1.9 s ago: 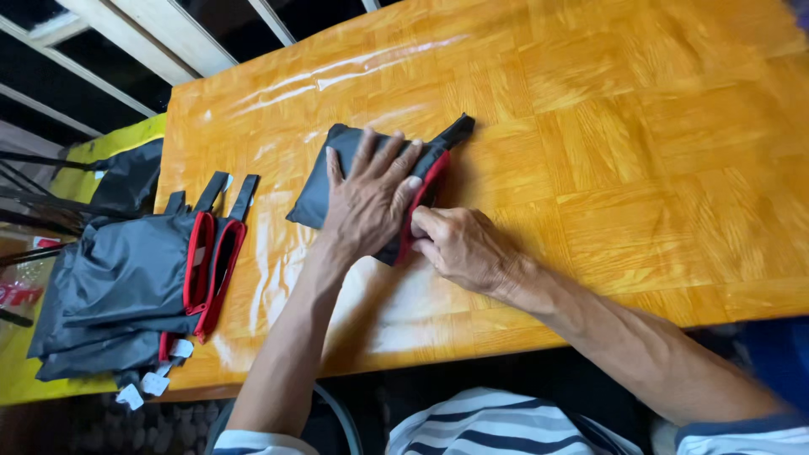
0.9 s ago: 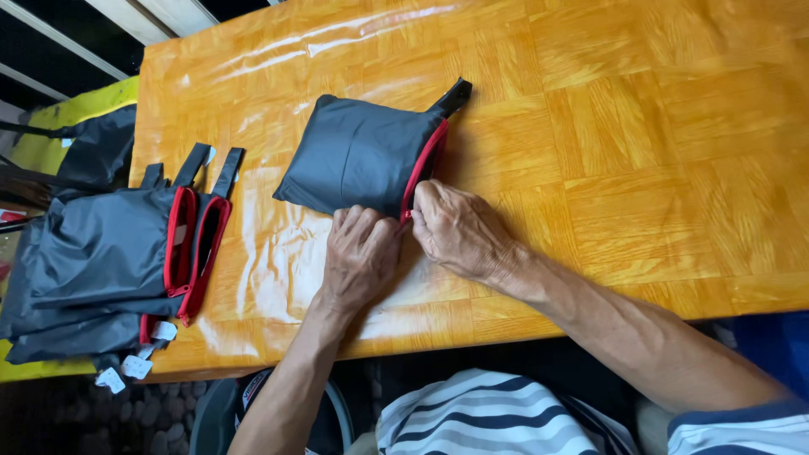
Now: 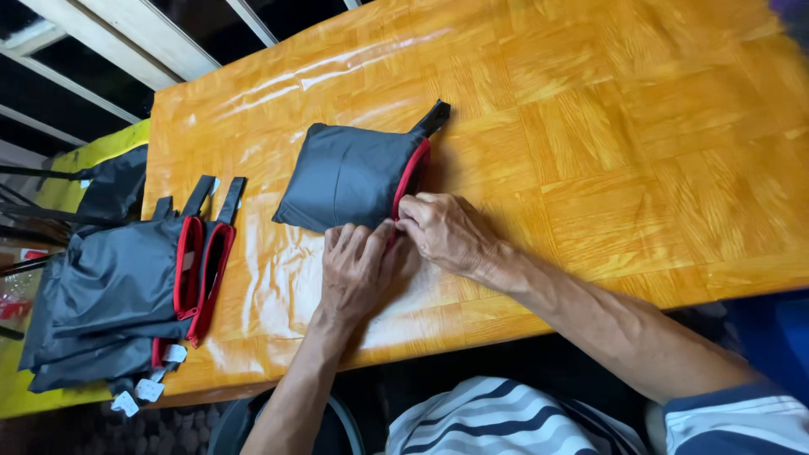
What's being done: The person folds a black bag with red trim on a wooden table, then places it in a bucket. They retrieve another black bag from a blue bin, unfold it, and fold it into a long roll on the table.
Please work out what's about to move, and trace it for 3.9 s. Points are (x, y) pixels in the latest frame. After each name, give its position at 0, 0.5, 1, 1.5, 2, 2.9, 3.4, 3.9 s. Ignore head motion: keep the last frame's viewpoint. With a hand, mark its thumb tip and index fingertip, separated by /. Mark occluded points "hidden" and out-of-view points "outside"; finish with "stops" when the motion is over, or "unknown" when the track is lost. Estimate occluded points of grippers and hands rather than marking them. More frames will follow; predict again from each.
left hand: (404, 238)/(393, 230) (387, 240)/(391, 230) (390, 242)/(389, 234) (396, 252)/(391, 250) (395, 252)/(392, 250) (387, 241)/(386, 243) (388, 256)/(390, 258) (392, 186)/(393, 149)
right hand: (403, 222)/(407, 220) (404, 218)/(408, 218) (407, 219)/(409, 215) (404, 221)/(420, 201) (417, 231)/(422, 230) (403, 227)/(405, 221) (416, 214)/(414, 205) (417, 207)/(418, 205)

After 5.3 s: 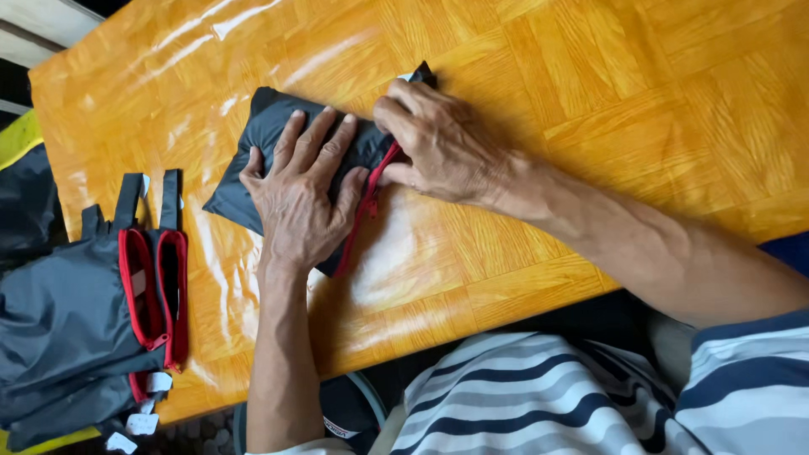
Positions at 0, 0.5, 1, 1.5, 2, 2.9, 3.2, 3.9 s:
stuffed black pouch with red zipper: (303, 172) (296, 181) (291, 184) (293, 180) (286, 164) (300, 162) (307, 163) (374, 110)
left hand: (363, 170)/(354, 120) (362, 176)/(350, 122) (357, 161)/(336, 111) (379, 227)/(350, 147) (348, 204)/(356, 212) (356, 206)/(361, 216) (396, 219)/(357, 204) (374, 101)/(310, 72)
right hand: (381, 175)/(393, 134) (385, 150)/(390, 137) (390, 187)/(395, 175) (382, 180)/(379, 179) (371, 171)/(376, 168) (403, 103)/(410, 105) (415, 79)/(432, 62) (387, 27)/outside

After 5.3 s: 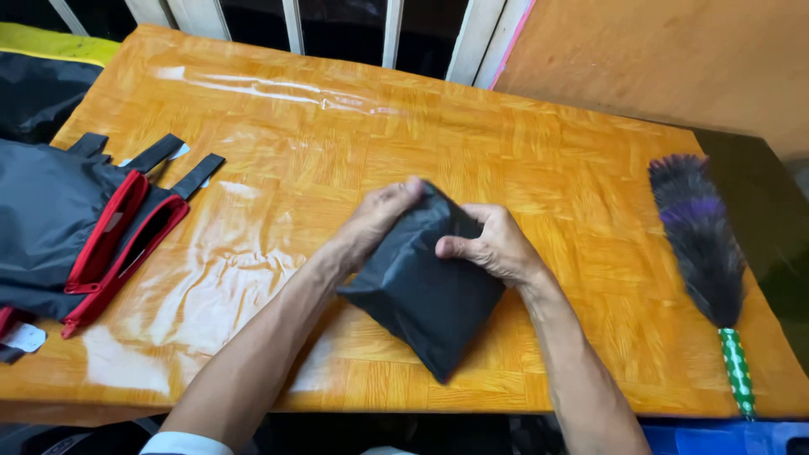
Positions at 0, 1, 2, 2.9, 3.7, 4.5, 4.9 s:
stuffed black pouch with red zipper: (425, 281) (431, 216) (438, 223) (449, 223) (420, 228) (430, 205) (420, 189)
left hand: (419, 181)/(420, 199) (420, 176)/(411, 189) (430, 201)/(406, 185) (433, 202)/(419, 173) (427, 184)/(401, 191) (425, 187)/(402, 179) (419, 195)/(415, 179)
right hand: (420, 249)/(433, 229) (467, 195)/(471, 197) (500, 177)/(506, 174) (503, 186)/(505, 183) (423, 210)/(459, 196) (430, 219)/(456, 179) (434, 220)/(445, 188)

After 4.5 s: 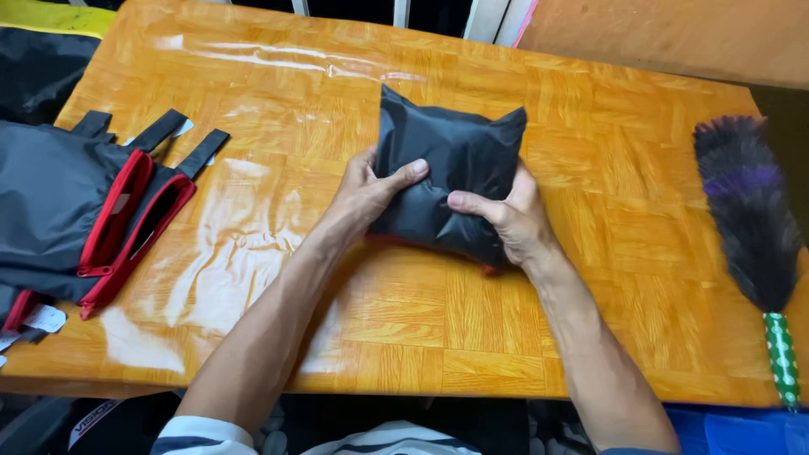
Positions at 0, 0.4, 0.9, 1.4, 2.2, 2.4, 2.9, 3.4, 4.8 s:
stuffed black pouch with red zipper: (445, 179) (434, 163) (458, 210) (448, 202) (474, 198) (458, 208) (454, 209) (455, 204) (255, 386)
left hand: (439, 160)/(414, 152) (433, 169)/(428, 152) (448, 171)/(446, 180) (413, 143)/(395, 135) (454, 169)/(425, 172) (449, 169)/(427, 172) (448, 150)/(422, 165) (467, 206)/(444, 177) outside/(146, 438)
right hand: (444, 196)/(474, 150) (448, 198)/(461, 161) (466, 172)/(458, 156) (450, 172)/(472, 171) (477, 186)/(486, 153) (453, 204)/(467, 159) (451, 184)/(465, 170) (488, 169)/(518, 128) (323, 406)/(336, 354)

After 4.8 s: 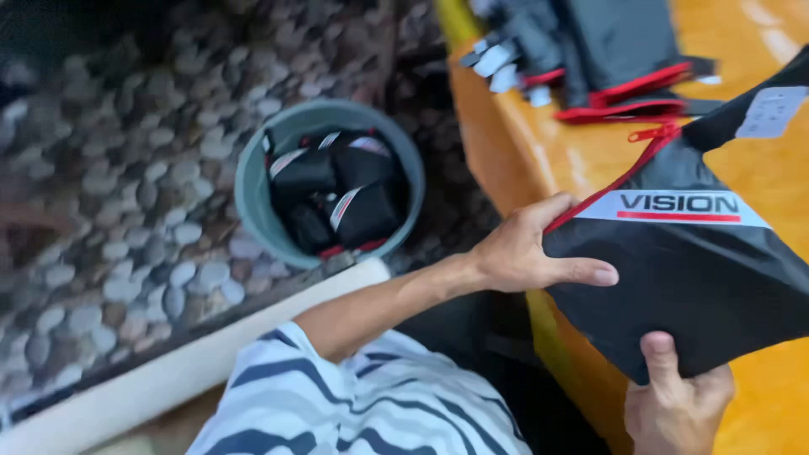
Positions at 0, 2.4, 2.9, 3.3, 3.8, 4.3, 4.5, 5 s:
right hand: (658, 330)/(668, 315) outside outside outside outside outside outside outside

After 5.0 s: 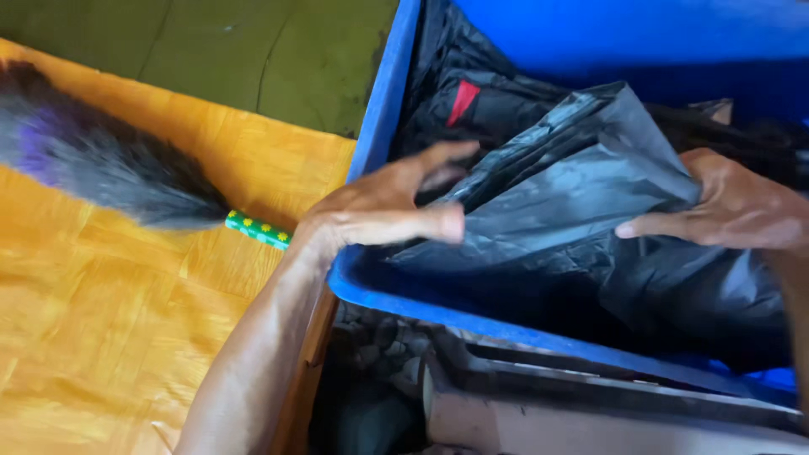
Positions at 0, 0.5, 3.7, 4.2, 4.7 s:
long folded black nylon cover: (619, 209) (601, 251) outside outside hidden
left hand: (461, 238)/(472, 145) (427, 210)/(428, 210) outside outside outside
right hand: (621, 241)/(628, 230) (662, 256)/(658, 220) unknown

